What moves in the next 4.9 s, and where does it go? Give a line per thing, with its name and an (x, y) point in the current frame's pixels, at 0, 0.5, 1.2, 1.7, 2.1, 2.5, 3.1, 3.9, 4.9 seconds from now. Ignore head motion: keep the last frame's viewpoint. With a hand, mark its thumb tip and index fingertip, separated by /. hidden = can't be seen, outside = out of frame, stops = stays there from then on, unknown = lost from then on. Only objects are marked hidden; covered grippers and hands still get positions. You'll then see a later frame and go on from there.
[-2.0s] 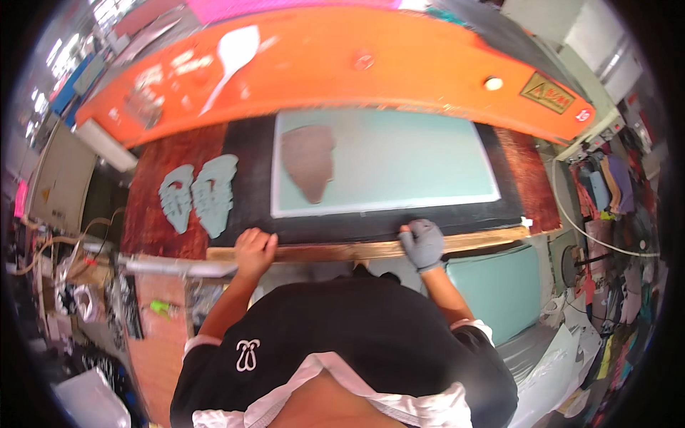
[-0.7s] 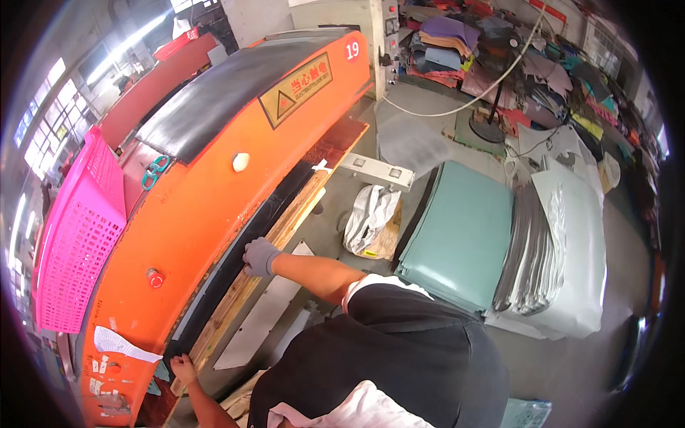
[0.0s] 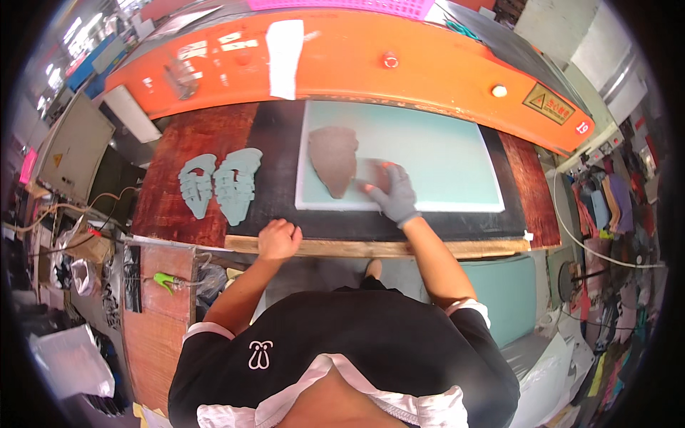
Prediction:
metal cutting die: (333, 158) (329, 148) (376, 147) (377, 148) (377, 148) (377, 148) (377, 148) (377, 148) (430, 259)
sliding wooden press table with black mat: (348, 180) (329, 146) (329, 146) (343, 164) (374, 175) (384, 198) (385, 194) (363, 262) (358, 304)
left hand: (298, 230)/(288, 237) (315, 208)/(316, 190) (308, 208)/(312, 193) (303, 226)/(293, 233) (314, 226)/(305, 229) (304, 216)/(298, 223) (304, 205)/(298, 210) (320, 311)/(313, 317) (352, 355)/(355, 345)
right hand: (369, 192)/(384, 170) (314, 167)/(333, 140) (362, 168)/(380, 144) (398, 236)/(403, 232) (395, 227)/(401, 224) (530, 188)/(521, 185) (428, 220)/(438, 206) (416, 281)/(433, 264) (415, 308)/(433, 281)

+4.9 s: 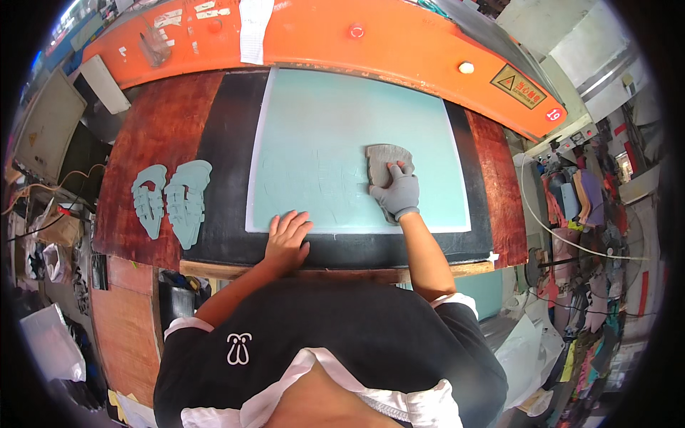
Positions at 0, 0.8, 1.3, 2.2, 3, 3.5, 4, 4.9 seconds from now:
metal cutting die: (390, 177) (391, 179) (365, 162) (365, 162) (365, 162) (366, 223) (397, 263) (417, 272)
sliding wooden press table with black mat: (316, 171) (329, 178) (336, 196) (346, 218) (340, 246) (332, 310) (342, 316) (342, 316)
left hand: (306, 245)/(310, 225) (282, 266)/(279, 263) (275, 250)/(266, 257) (278, 236)/(271, 240) (292, 295)/(280, 302) (302, 371)/(296, 372) (331, 367)/(332, 357) (329, 370)/(334, 360)
right hand: (374, 190)/(391, 167) (408, 205)/(425, 192) (397, 243)/(402, 246) (387, 241)/(396, 231) (406, 282)/(410, 283) (360, 303)/(386, 273) (408, 324)/(415, 295) (416, 316)/(432, 291)

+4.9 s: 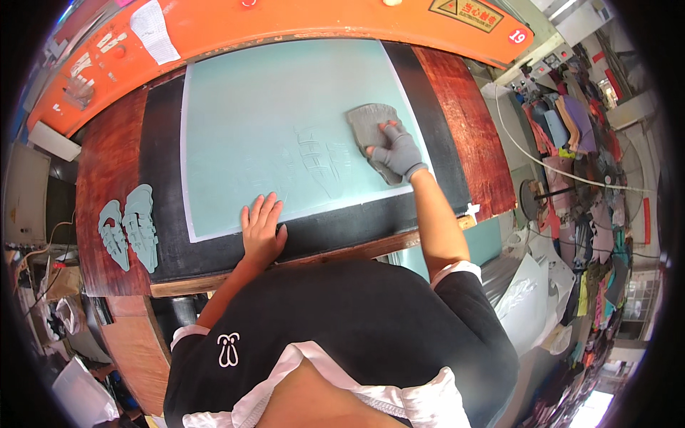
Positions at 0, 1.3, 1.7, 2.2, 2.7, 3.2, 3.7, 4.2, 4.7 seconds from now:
metal cutting die: (376, 137) hidden hidden hidden (394, 222) (408, 283) (443, 304) (481, 298) (482, 302)
sliding wooden press table with black mat: (289, 155) (301, 165) (294, 188) (290, 165) (293, 187) (301, 231) (293, 238) stops
large teal sheet: (294, 128) (294, 128) (294, 128) (294, 128) (294, 128) (294, 128) (294, 128) (294, 128) (322, 260)
left hand: (280, 227)/(280, 204) (246, 243)/(242, 250) (234, 244)/(232, 250) (228, 233)/(223, 240) (273, 313)/(268, 317) (317, 382)/(312, 386) (331, 376)/(326, 369) (267, 378)/(249, 374) (259, 372)/(253, 372)
right hand: (368, 151)/(383, 127) (441, 159)/(431, 156) (360, 219)/(368, 214) (350, 217)/(355, 208) (386, 291)/(392, 285) (394, 302)/(419, 270) (439, 304)/(449, 273) (454, 299)/(459, 280) (446, 296)/(452, 292)

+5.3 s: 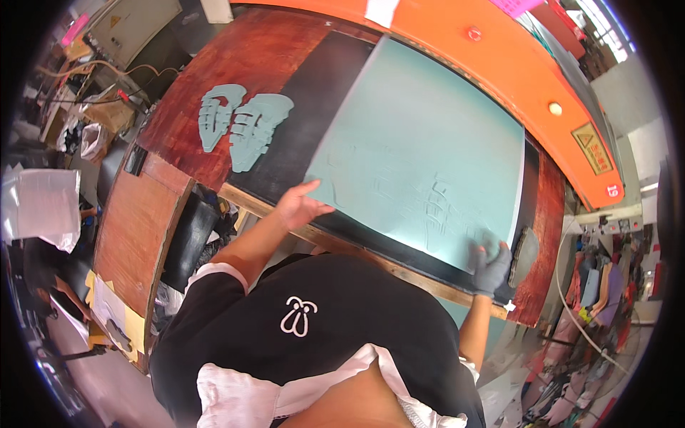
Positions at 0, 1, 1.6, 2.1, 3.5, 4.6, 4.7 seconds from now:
bunch of teal cut-out pieces: hidden (355, 177) (455, 53) (398, 179) (448, 207) (523, 164) (494, 212)
left hand: (317, 181)/(331, 181) (332, 190)/(345, 196) (332, 194)/(340, 201) (377, 219)/(388, 224) (419, 243)/(429, 245) (423, 242)/(430, 243) (439, 250)/(445, 253)
right hand: (481, 249)/(500, 244) (370, 165)/(363, 166) (476, 55)/(469, 62) (400, 211)/(402, 203) (442, 247)/(446, 236) (541, 177)/(536, 176) (496, 239)/(496, 231)

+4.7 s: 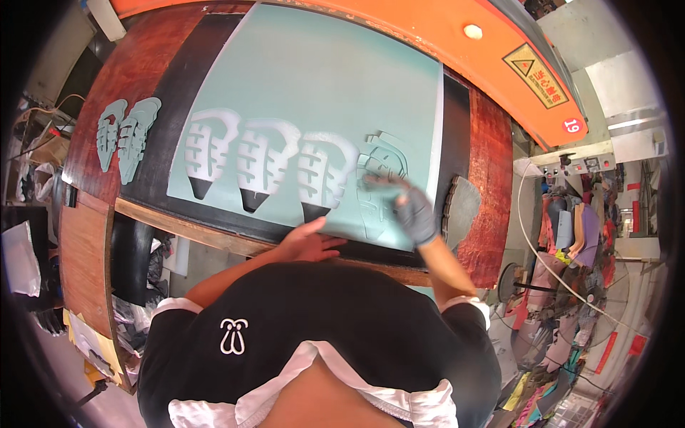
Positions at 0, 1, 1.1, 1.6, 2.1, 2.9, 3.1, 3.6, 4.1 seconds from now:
large teal sheet: (319, 118) (315, 112) (312, 111) (315, 97) (315, 97) (315, 97) (315, 97) (320, 113) (312, 134)
bunch of teal cut-out pieces: (383, 166) (449, 79) (462, 64) (405, 167) (282, 185) (132, 137) stops
left hand: (324, 219)/(340, 219) (353, 219)/(362, 221) (354, 220)/(364, 223) (377, 196)/(377, 150) (276, 178)/(261, 134) (185, 209)/(182, 204) (182, 210)/(178, 202) (191, 173)/(191, 175) (175, 229)/(177, 232)
right hand: (395, 198)/(395, 188) (474, 73)/(468, 71) (486, 64)/(479, 61) (439, 141)/(427, 141) (292, 163)/(283, 147) (143, 174)/(136, 161) (188, 159)/(184, 142) (423, 227)/(425, 234) (422, 271)/(416, 277)

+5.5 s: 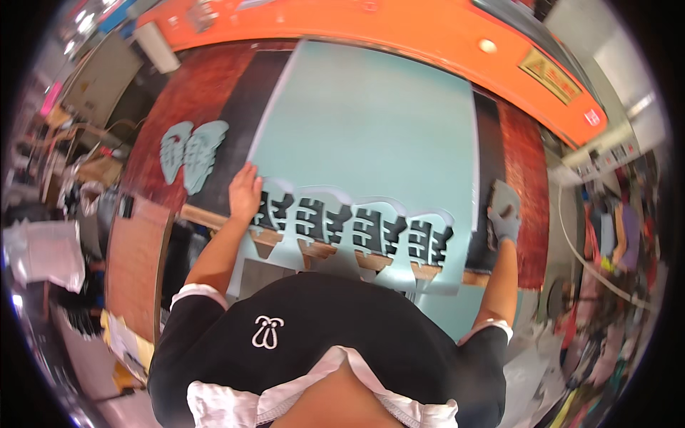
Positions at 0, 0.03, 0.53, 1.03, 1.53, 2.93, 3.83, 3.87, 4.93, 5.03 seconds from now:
metal cutting die: (503, 209) (503, 209) (508, 203) (319, 132) (301, 131) (285, 137) (285, 137) (285, 137) hidden hidden
left hand: (259, 178)/(254, 166) (258, 180)/(254, 170) (258, 183)/(259, 171) (264, 186)/(266, 176) (268, 159)/(270, 147) (230, 213)/(230, 205) (233, 180)/(229, 188) (232, 179)/(228, 187) (222, 170)/(217, 174) (222, 178)/(218, 184)
right hand: (489, 212)/(513, 208) (488, 211)/(514, 205) (507, 194)/(511, 189) (311, 127)/(337, 114) (314, 155)/(340, 135) (403, 233)/(417, 226) (446, 181)/(447, 179) (459, 173)/(457, 171) (452, 203)/(456, 211) (460, 209)/(460, 218)

